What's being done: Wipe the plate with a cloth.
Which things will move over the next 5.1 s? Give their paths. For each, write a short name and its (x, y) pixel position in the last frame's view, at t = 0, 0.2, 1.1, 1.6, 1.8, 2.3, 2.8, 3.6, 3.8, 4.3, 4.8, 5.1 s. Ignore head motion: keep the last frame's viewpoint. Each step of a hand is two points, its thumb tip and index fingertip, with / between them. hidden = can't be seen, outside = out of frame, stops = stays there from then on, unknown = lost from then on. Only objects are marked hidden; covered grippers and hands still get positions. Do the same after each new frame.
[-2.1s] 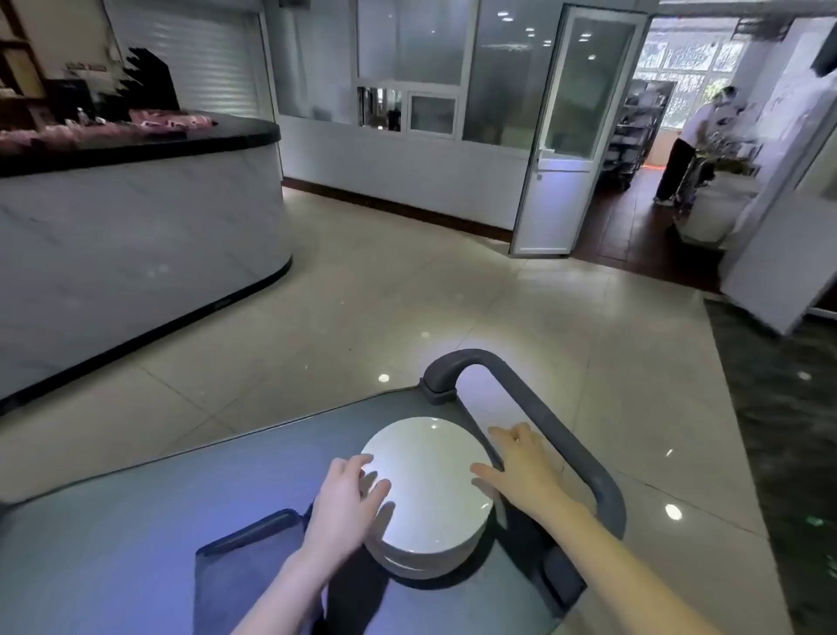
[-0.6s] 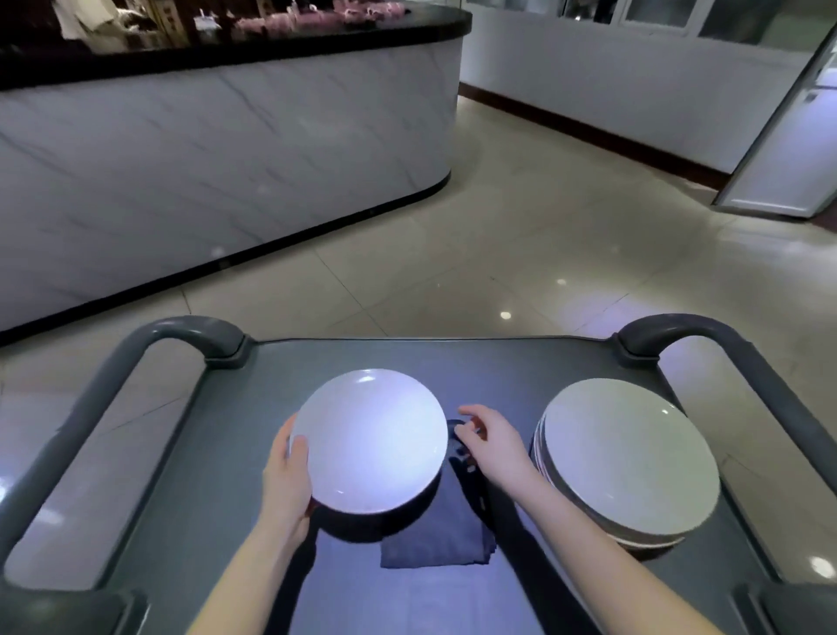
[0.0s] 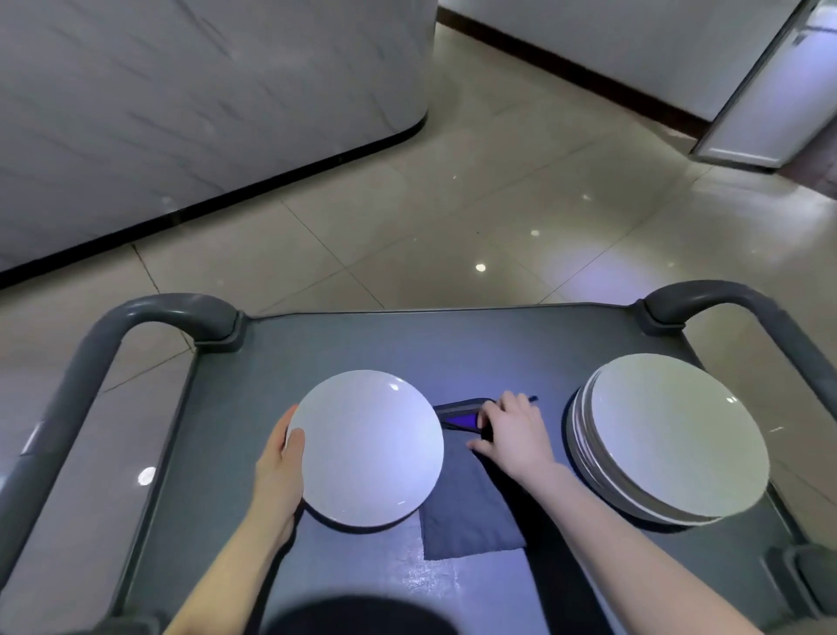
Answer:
white round plate: (366, 448) (372, 447) (417, 421) (399, 427) (403, 424) (416, 439) (413, 430) (412, 427) (408, 426) (402, 407) (411, 393) (427, 398)
purple and gray cloth: (468, 491) (477, 486) (479, 440) (481, 482) (464, 464) (474, 440) (465, 438) (472, 442) (474, 473) (486, 480) (497, 507) (514, 496)
left hand: (298, 431)/(305, 404) (305, 432)/(311, 404) (344, 417)/(348, 381) (326, 426)/(320, 392) (335, 423)/(328, 387) (365, 420)/(366, 378) (350, 413)/(350, 373) (353, 422)/(351, 378) (345, 420)/(339, 378) (338, 410)/(334, 369) (346, 404)/(336, 361) (357, 404)/(358, 353)
right hand: (465, 438)/(483, 419) (476, 422)/(486, 412) (422, 511)/(388, 474) (451, 420)/(435, 382) (416, 516)/(382, 476) (391, 409)/(384, 366) (377, 424)/(363, 380) (388, 418)/(376, 376) (431, 421)/(419, 380) (440, 434)/(421, 397) (465, 429)/(495, 376) (489, 390)/(490, 399)

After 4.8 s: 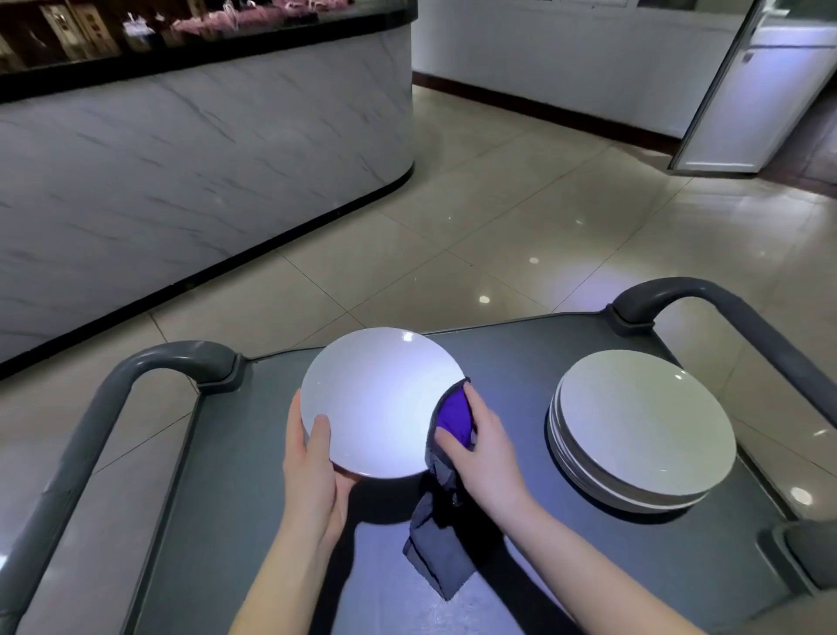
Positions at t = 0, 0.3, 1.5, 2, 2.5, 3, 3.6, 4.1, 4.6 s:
white round plate: (383, 402) (397, 405) (400, 445) (399, 380) (395, 427) (402, 440) (407, 397) (400, 422) (401, 449)
purple and gray cloth: (445, 482) (458, 470) (455, 442) (450, 442) (452, 427) (460, 434) stops
left hand: (324, 417)/(314, 379) (333, 416)/(330, 369) (374, 377)/(394, 367) (336, 379)/(328, 362) (358, 375)/(372, 365) (364, 386)/(376, 372) (341, 381)/(350, 369) (347, 367)/(363, 360) (389, 387)/(397, 387)
right hand: (435, 430)/(461, 381) (455, 394)/(457, 402) (426, 387)/(444, 391) (454, 375)/(453, 377) (437, 367)/(446, 377) (436, 385)/(436, 381) (463, 375)/(458, 373) (451, 378)/(447, 382) (419, 389)/(438, 395)

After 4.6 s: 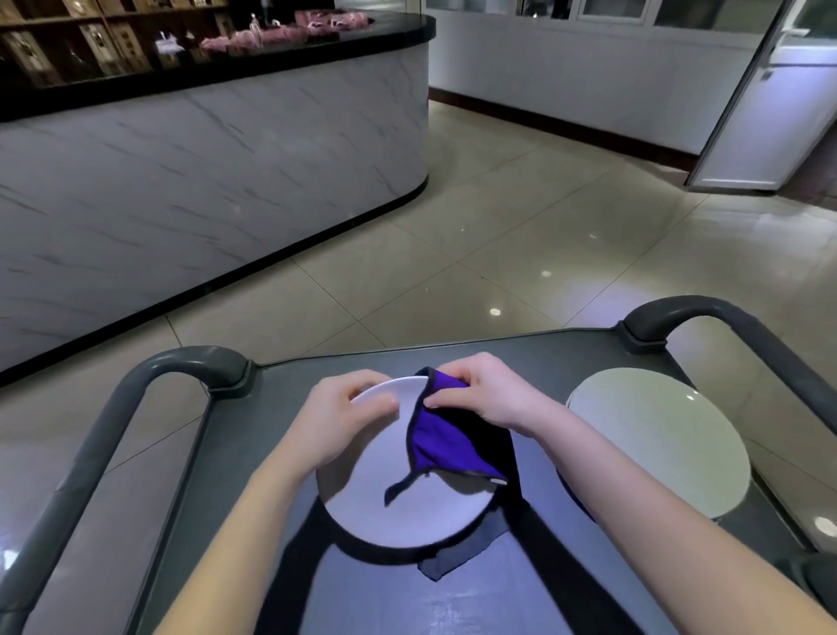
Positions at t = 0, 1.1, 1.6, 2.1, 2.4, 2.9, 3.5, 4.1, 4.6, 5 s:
white round plate: (405, 462) (405, 416) (414, 418) (404, 451) (407, 423) (408, 435) (371, 453) (371, 434) (365, 435) (363, 439)
purple and gray cloth: (460, 452) (467, 461) (469, 451) (463, 451) (467, 463) (464, 463) (437, 466) (413, 457) (413, 456) (422, 454)
left hand: (395, 399)/(404, 399) (348, 377)/(359, 371) (348, 383)/(362, 399) (401, 378)/(390, 410) (338, 374)/(342, 413) (366, 373)/(364, 356) (354, 442)/(332, 418) (339, 427)/(341, 403) (335, 427)/(339, 401) (316, 425)/(316, 401)
right hand: (425, 402)/(444, 409) (464, 409)/(459, 408) (466, 380)/(464, 385) (427, 398)/(441, 407) (467, 413)/(461, 414) (449, 400)/(446, 408) (395, 496)/(385, 451) (379, 434)/(373, 387) (365, 453)/(355, 404) (406, 474)/(395, 427)

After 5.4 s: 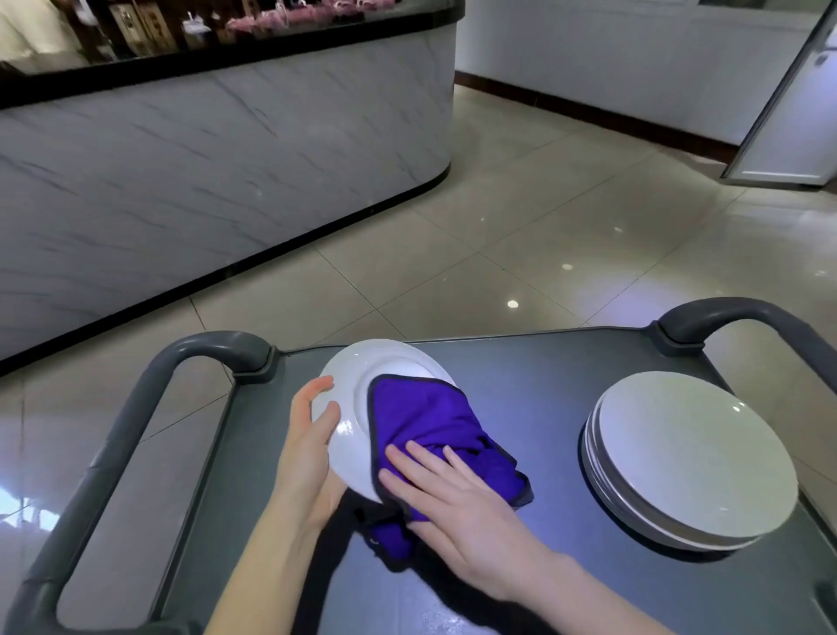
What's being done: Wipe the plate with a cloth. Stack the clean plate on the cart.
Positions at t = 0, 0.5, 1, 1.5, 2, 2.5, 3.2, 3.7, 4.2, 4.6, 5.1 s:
white round plate: (386, 419) (411, 448) (396, 444) (365, 422) (342, 463) (333, 481) (316, 481) stops
purple and gray cloth: (432, 445) (453, 452) (479, 467) (480, 456) stops
white round plate: (697, 454) (697, 454) (697, 454) (697, 454) (697, 454) (697, 454) (697, 454) (697, 454) (687, 453) (690, 454) (570, 428)
left hand: (338, 404)/(341, 380) (373, 420)/(379, 398) (335, 419)/(335, 397) (287, 405)/(305, 400) (267, 474)/(259, 445) (260, 501)/(276, 454) (299, 459)/(303, 438) (597, 419)/(581, 407) (646, 459)/(606, 416) (647, 461)/(606, 402) (542, 447)/(507, 399)
right hand: (412, 514)/(384, 468) (409, 435)/(395, 390) (492, 477)/(477, 419) (425, 415)/(404, 400) (397, 438)/(384, 414) (397, 463)/(383, 460) (417, 442)/(411, 428) (699, 424)/(697, 398) (759, 462)/(767, 447) (768, 468)/(765, 459) (654, 428)/(634, 392)

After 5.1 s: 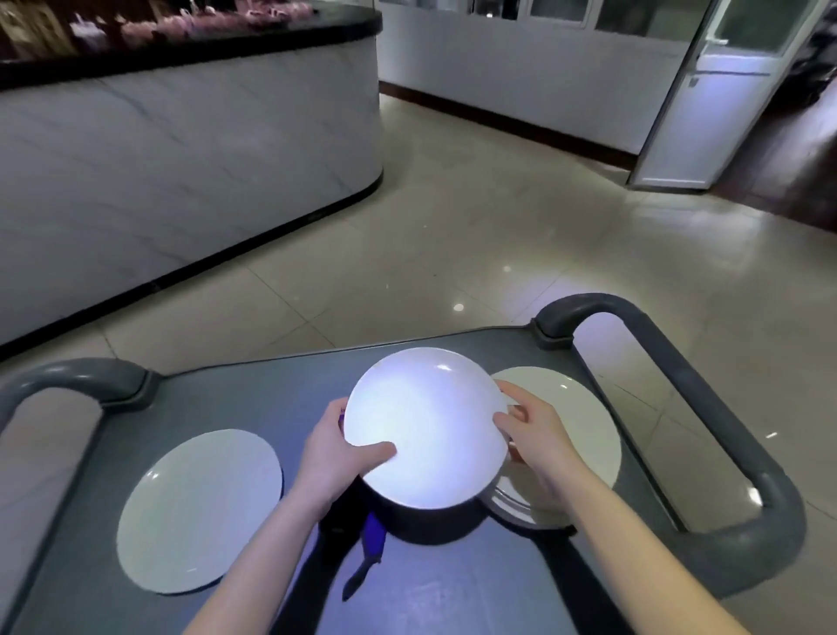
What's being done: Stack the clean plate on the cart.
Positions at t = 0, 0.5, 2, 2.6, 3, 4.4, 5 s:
purple and gray cloth: (371, 539) (371, 539) (322, 491) (318, 481) (322, 492) (335, 463) (344, 460)
white round plate: (426, 427) (272, 440) (272, 454) (276, 460) (291, 464) (285, 477) (273, 482)
left hand: (394, 449)/(367, 405) (226, 452)/(195, 414) (192, 452)/(195, 420) (198, 463)/(197, 425) (216, 448)/(214, 414) (211, 449)/(212, 411) (184, 459)/(193, 425)
right hand: (499, 420)/(484, 387) (342, 451)/(336, 414) (264, 551)/(235, 513) (276, 442)/(281, 386) (221, 523)/(213, 461) (256, 441)/(248, 388) (294, 478)/(282, 427)

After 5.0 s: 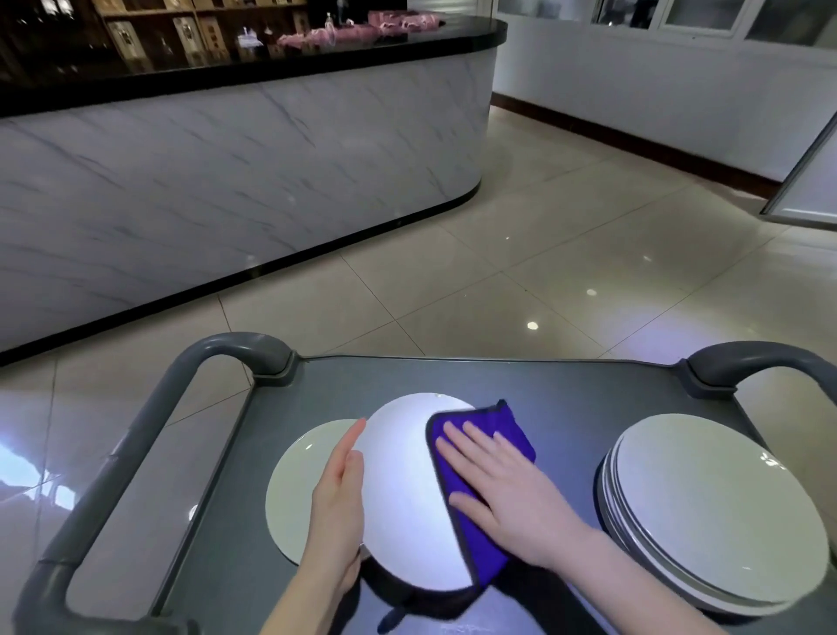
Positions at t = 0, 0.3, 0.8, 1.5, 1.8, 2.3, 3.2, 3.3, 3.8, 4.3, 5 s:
purple and gray cloth: (481, 478) (474, 480) (489, 478) (470, 508) (478, 494) (503, 478) (505, 492) (504, 484) (493, 484) (496, 507) (486, 484)
white round plate: (434, 491) (448, 482) (447, 487) (440, 489) (451, 481) (461, 496) (459, 518) (456, 491) (449, 498) (447, 499) (446, 459)
left hand: (352, 449)/(369, 419) (367, 445)/(381, 420) (373, 445)/(381, 412) (372, 456)/(371, 418) (399, 458)/(378, 403) (419, 448)/(430, 415) (437, 447)/(444, 423) (413, 431)/(419, 422) (414, 417)/(434, 418) (389, 432)/(411, 428) (367, 419)/(388, 424)
right hand: (452, 491)/(441, 435) (394, 497)/(372, 450) (461, 471)/(448, 425) (491, 471)/(508, 414) (482, 454)/(506, 435) (483, 419)/(488, 399) (476, 438)/(480, 441) (495, 424)/(495, 431) (469, 423)/(491, 435) (501, 452)/(502, 458) (505, 423)/(499, 430)

